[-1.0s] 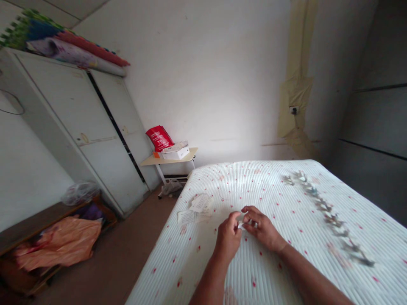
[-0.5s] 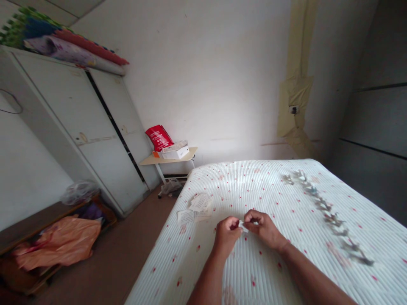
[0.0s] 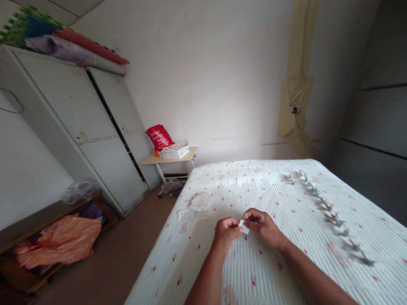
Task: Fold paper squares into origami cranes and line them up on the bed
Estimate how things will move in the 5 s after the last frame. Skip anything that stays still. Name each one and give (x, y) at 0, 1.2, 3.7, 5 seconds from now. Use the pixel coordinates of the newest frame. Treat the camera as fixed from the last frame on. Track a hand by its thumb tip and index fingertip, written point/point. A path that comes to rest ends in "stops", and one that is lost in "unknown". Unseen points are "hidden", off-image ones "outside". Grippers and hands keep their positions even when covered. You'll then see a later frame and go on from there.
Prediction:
left hand: (242, 229)/(240, 230) (239, 227)/(238, 226) (243, 226)/(242, 222) (238, 235)/(243, 232)
right hand: (244, 221)/(246, 222) (245, 221)/(248, 224) (244, 221)/(252, 231) (251, 222)/(253, 230)

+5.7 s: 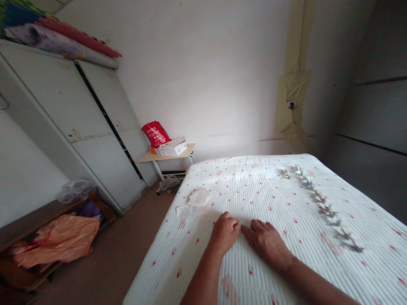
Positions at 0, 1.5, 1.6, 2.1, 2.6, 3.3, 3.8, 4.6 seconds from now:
left hand: (238, 226)/(240, 230) (239, 228)/(243, 226) (240, 228)/(242, 226) (238, 238)/(246, 224) (237, 239)/(246, 229) (239, 243)/(246, 231) (243, 241)/(245, 233) (235, 234)/(246, 231)
right hand: (248, 233)/(243, 228) (254, 230)/(248, 227) (251, 231)/(247, 228) (250, 228)/(247, 229) (251, 225)/(246, 227) (250, 220)/(244, 223) (249, 224)/(245, 228) (253, 225)/(248, 225)

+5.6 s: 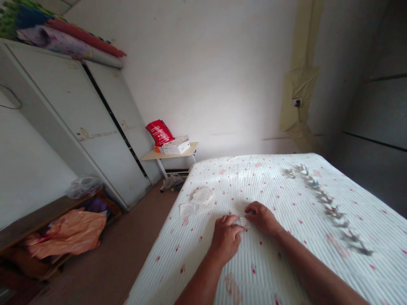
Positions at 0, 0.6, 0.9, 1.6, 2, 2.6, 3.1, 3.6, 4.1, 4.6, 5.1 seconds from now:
left hand: (238, 234)/(247, 230) (237, 233)/(247, 230) (238, 233)/(246, 230) (237, 232)/(247, 229) (241, 231)/(244, 229) (241, 222)/(243, 226) (239, 223)/(240, 226) (238, 223)/(241, 228) (237, 220)/(239, 227) (237, 225)/(241, 225) (240, 228)/(243, 226)
right hand: (249, 214)/(246, 214) (245, 212)/(247, 213) (249, 224)/(246, 219) (254, 224)/(244, 216) (256, 225)/(244, 217) (253, 222)/(244, 214) (248, 218)/(250, 224) (246, 220)/(247, 226) (247, 221)/(248, 226) (250, 220)/(246, 223) (251, 220)/(247, 221)

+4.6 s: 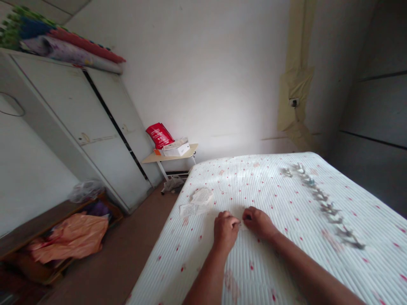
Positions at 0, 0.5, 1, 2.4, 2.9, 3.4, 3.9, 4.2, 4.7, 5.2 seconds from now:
small white paper square: (242, 225) (243, 225) (242, 226) (242, 225) (243, 224) (241, 220) (236, 216) (237, 216) (238, 219) (239, 220)
left hand: (235, 224)/(240, 225) (239, 227)/(242, 225) (236, 231)/(241, 224) (239, 230)/(241, 225) (240, 228)/(241, 224) (236, 221)/(239, 225) (231, 216)/(233, 221) (232, 216)/(234, 221) stops
right hand: (248, 219)/(245, 222) (249, 220)/(246, 220) (250, 228)/(246, 225) (259, 226)/(248, 222) (257, 227)/(246, 220) (247, 221)/(244, 224) (241, 219)/(242, 221) (242, 213)/(239, 217) (242, 216)/(241, 220) (244, 219)/(241, 217)

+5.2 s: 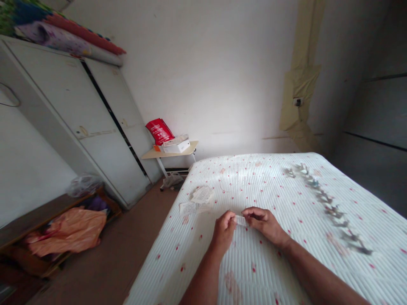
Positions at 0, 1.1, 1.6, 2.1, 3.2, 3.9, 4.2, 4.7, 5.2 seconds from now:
small white paper square: (240, 220) (241, 220) (241, 218) (241, 217) (238, 218) (238, 220) (235, 214) (239, 216) (241, 216)

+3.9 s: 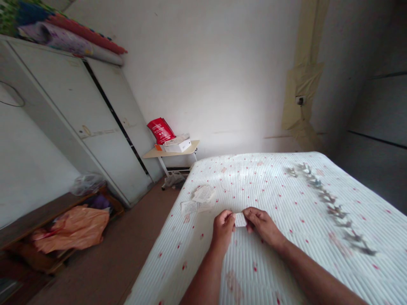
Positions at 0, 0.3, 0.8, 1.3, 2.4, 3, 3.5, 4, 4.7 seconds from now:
small white paper square: (240, 219) (236, 213) (240, 216) (242, 216) (239, 213) (236, 212) (238, 215) stops
left hand: (235, 214)/(236, 220) (233, 212)/(233, 215) (238, 215)/(237, 214) (239, 217)/(238, 214) (237, 215)/(237, 218) (235, 214)/(234, 212) (236, 216)/(234, 208) (235, 215)/(235, 207) (235, 217)/(235, 211)
right hand: (246, 211)/(247, 223) (242, 216)/(241, 216) (244, 215)/(245, 219) (247, 216)/(245, 214) (243, 216)/(244, 222) (243, 216)/(242, 215) (243, 220)/(241, 213) (243, 217)/(242, 219) (242, 221)/(241, 214)

